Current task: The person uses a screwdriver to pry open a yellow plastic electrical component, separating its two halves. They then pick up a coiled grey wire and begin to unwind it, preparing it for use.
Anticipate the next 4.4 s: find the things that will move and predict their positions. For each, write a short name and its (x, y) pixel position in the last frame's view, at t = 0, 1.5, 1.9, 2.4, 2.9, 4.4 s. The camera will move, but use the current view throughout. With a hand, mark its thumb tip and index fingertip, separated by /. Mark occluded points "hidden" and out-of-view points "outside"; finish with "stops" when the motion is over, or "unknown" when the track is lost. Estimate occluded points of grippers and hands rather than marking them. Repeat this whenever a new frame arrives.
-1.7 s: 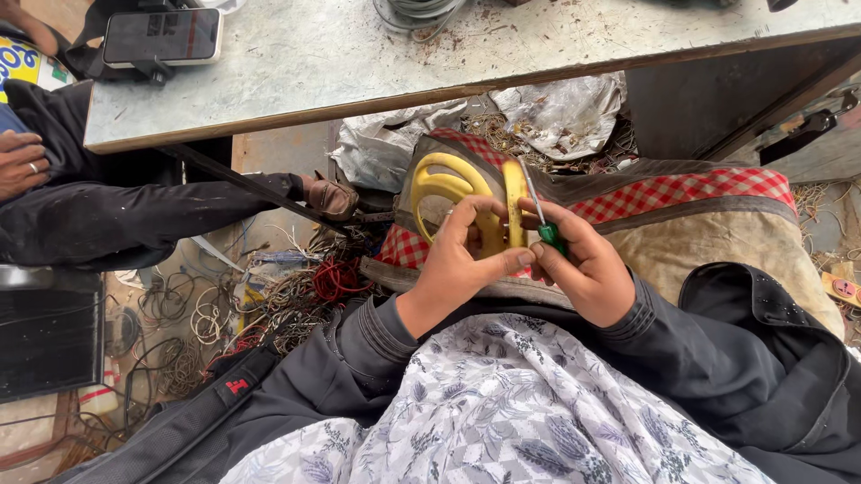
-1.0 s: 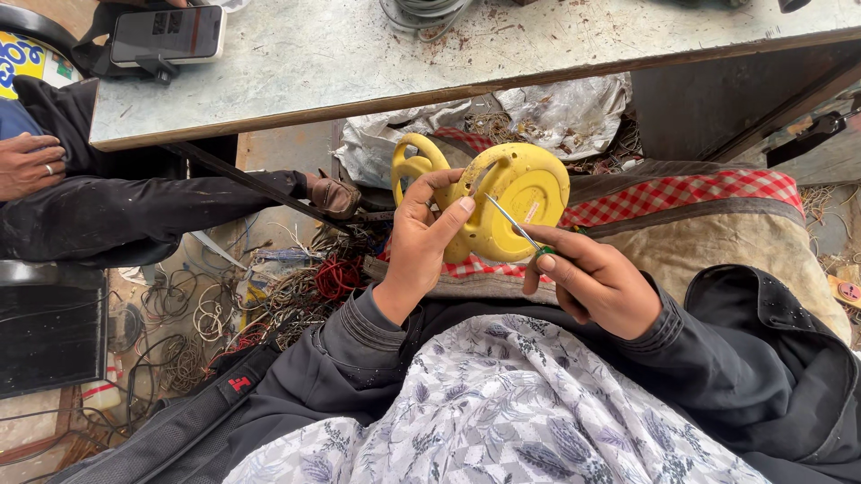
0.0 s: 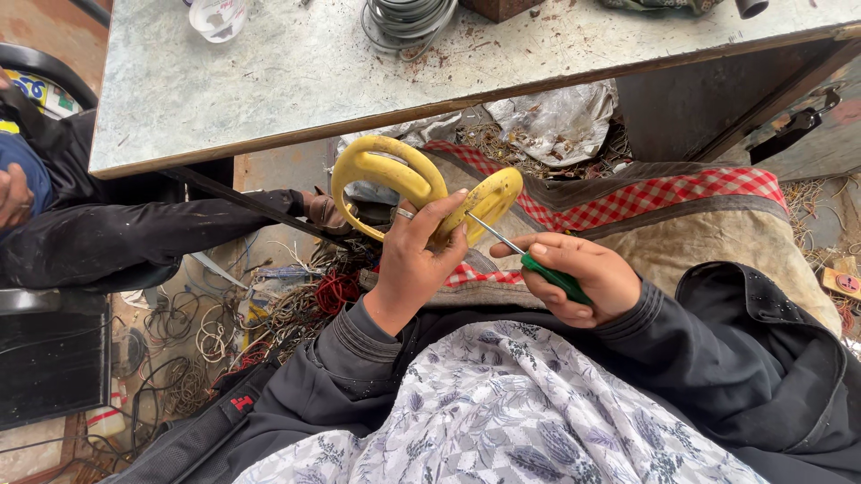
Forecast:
yellow plastic reel cover (dish half): (483, 207) (508, 265) (496, 222) (438, 128) (442, 90) outside
yellow plastic reel cover (ring half): (387, 186) (469, 247) (538, 194) (418, 218) (419, 186) outside
green-handled screwdriver: (530, 259) (588, 196) (592, 125) outside stops
left hand: (462, 228)/(462, 193) (467, 237)/(505, 258) (448, 210)/(476, 194) (411, 152)/(425, 129) (409, 107)/(432, 97) outside
right hand: (542, 246)/(500, 252) (589, 218)/(575, 205) (588, 162)/(588, 101) outside outside outside

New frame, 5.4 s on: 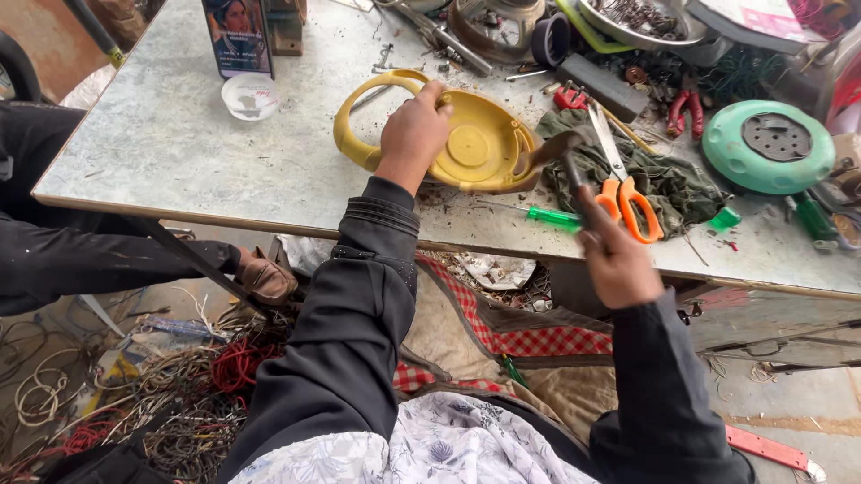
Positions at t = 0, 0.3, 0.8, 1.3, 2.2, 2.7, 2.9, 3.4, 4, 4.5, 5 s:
yellow plastic reel cover (dish half): (474, 142) (465, 106) (482, 201) (533, 362) (453, 413) (450, 410) (451, 397) (433, 360) (444, 368) (425, 415) (357, 451)
yellow plastic reel cover (ring half): (379, 118) (373, 107) hidden hidden (401, 345) (392, 342) (402, 345) (366, 320) (378, 328) (365, 367) (293, 408)
green-handled screwdriver: (535, 214) (535, 214) (535, 214) (535, 214) (518, 240) (519, 351) (505, 362) (494, 396) (516, 400) (457, 422) (382, 451)
dark-handled hammer: (581, 191) (655, 148) (663, 226) (663, 226) (663, 226) (663, 226) (663, 226) (663, 226) (663, 226) hidden hidden
left hand: (448, 106)/(441, 92) (427, 79)/(424, 77) (472, 174)/(492, 158) (519, 310)/(535, 298) (449, 400)/(461, 354) (433, 371)/(450, 333) (448, 377)/(462, 343) (434, 358)/(441, 324) (447, 378)/(457, 341) (435, 415)/(443, 380) (370, 438)/(374, 399)
right hand: (584, 237)/(587, 189) (658, 200)/(676, 154) (651, 253)/(665, 220) (625, 391)/(642, 370) (538, 242)/(538, 214) (522, 345)/(522, 320) (488, 361)/(498, 334) (503, 396)/(492, 364) (498, 395)/(504, 379) (460, 403)/(458, 385) (395, 425)/(389, 404)

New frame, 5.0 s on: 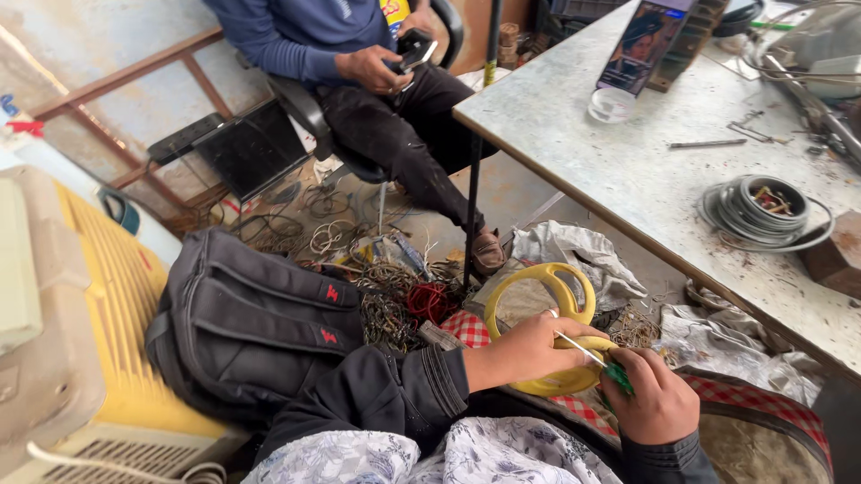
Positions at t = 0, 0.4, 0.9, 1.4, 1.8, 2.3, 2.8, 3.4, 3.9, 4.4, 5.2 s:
yellow plastic reel cover (dish half): (565, 367) (550, 359) (548, 360) (564, 372) (566, 369) (562, 364) (571, 365) (570, 381) (569, 347) (579, 389) (626, 416)
yellow plastic reel cover (ring half): (540, 302) (523, 301) (517, 302) (533, 315) (537, 313) (539, 299) (550, 297) (560, 320) (623, 335) (640, 384) (696, 412)
green-handled screwdriver: (607, 368) (599, 356) (587, 362) (828, 380) (718, 326) (647, 330) (638, 331) (626, 333) (666, 333) (667, 337) (738, 390)
left hand: (587, 361)/(602, 339) (573, 350)/(585, 332) (569, 349)/(585, 324) (576, 376)/(592, 355) (574, 374)/(591, 302) (574, 351)/(567, 276) (578, 338)/(571, 277) (581, 357)/(585, 340) (558, 306)/(567, 305) (581, 326)/(592, 329) (638, 372)/(659, 366)
right hand: (604, 372)/(616, 349) (593, 357)/(602, 339) (588, 368)/(594, 345) (778, 337)/(776, 322) (709, 324)/(694, 319) (632, 333)/(610, 312) (630, 332)/(604, 320) (615, 338)/(592, 327) (649, 335)/(643, 327) (649, 337)/(630, 327) (715, 386)/(695, 357)

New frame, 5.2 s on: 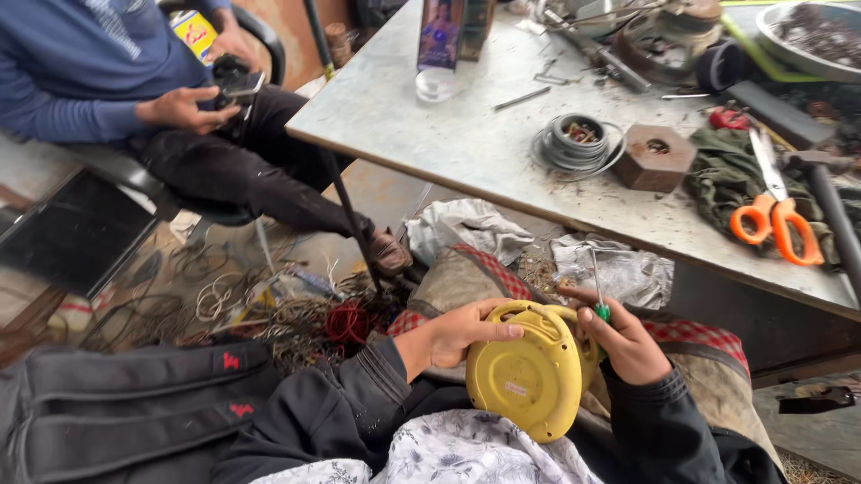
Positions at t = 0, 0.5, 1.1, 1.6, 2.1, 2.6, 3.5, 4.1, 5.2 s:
yellow plastic reel cover (dish half): (525, 371) (561, 342) (586, 378) hidden hidden hidden hidden hidden hidden
green-handled screwdriver: (601, 308) (630, 327) (645, 350) (711, 371) (783, 393) (860, 417) (701, 192) hidden (687, 215)
coil of grey wire on a spool: (579, 142) (579, 142) (579, 142) (579, 142) (579, 142) (579, 142) (573, 140) (579, 132) (629, 280)
left hand: (517, 330)/(536, 315) (563, 313)/(570, 305) (585, 334)/(590, 329) (569, 363)/(570, 338) (508, 376)/(519, 365) (542, 336)/(545, 326) (588, 150)/(554, 114) (587, 158)/(569, 119) (603, 329)/(613, 262)
right hand: (584, 313)/(564, 292) (614, 326)/(599, 305) (631, 347)/(617, 324) (725, 356)/(740, 332) (796, 431)/(823, 414) (803, 398)/(837, 373) (679, 216)/(687, 209) (657, 186)/(668, 187) (643, 310)/(624, 264)

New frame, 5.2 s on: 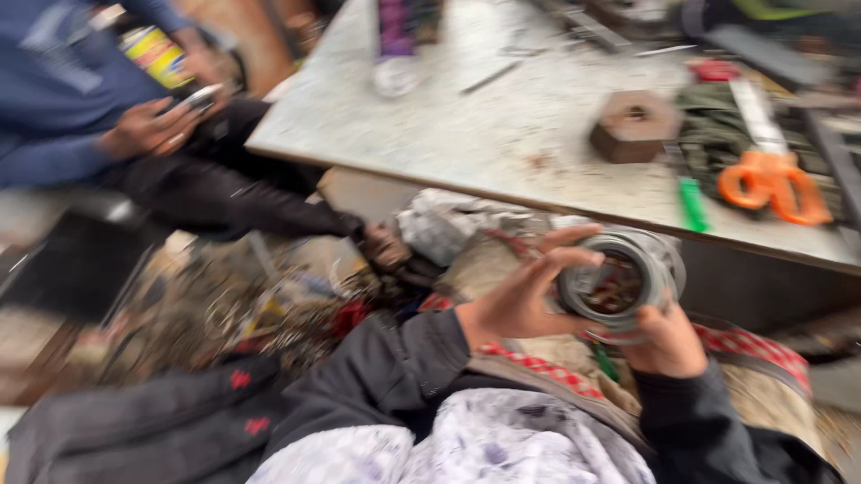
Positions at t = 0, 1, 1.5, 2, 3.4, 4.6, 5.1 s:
coil of grey wire on a spool: (616, 278) (498, 302) (472, 284) (481, 343) (478, 336) (491, 356) (497, 367)
left hand: (595, 332)/(595, 262) (477, 297)/(480, 269) (447, 265)/(455, 257) (476, 327)/(462, 283) (544, 385)/(564, 352) (387, 260)/(407, 235) (499, 349)/(523, 329)
right hand: (639, 305)/(618, 254) (741, 303)/(719, 297) outside (834, 363)/(792, 356) (655, 331)/(633, 331) (519, 366)/(504, 343) (591, 358)/(583, 340)

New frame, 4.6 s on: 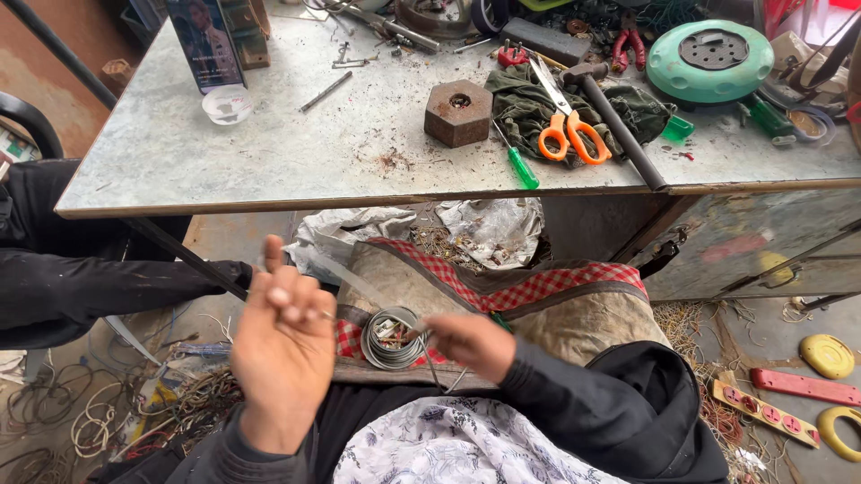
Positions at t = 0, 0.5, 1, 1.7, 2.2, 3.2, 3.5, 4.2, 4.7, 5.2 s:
coil of grey wire on a spool: (394, 336) (403, 344) (400, 332) (401, 336) (398, 338) (407, 332) (400, 345) (408, 344) (416, 337) (424, 340)
left hand: (265, 277)/(280, 247) (407, 333)/(426, 309) (283, 284)/(306, 230) (260, 277)/(312, 235) (380, 376)/(437, 402) (331, 314)/(385, 321) (414, 332)/(387, 281) (424, 342)/(394, 285) (382, 348)/(408, 378) (432, 376)/(416, 384)
right hand: (435, 347)/(416, 330) (487, 312)/(476, 297) (418, 394)/(399, 375) (434, 322)/(423, 325) (457, 329)/(451, 322) (411, 374)/(399, 370) (422, 389)/(412, 373) (428, 366)/(423, 351) (418, 389)/(401, 374) (439, 364)/(435, 352)

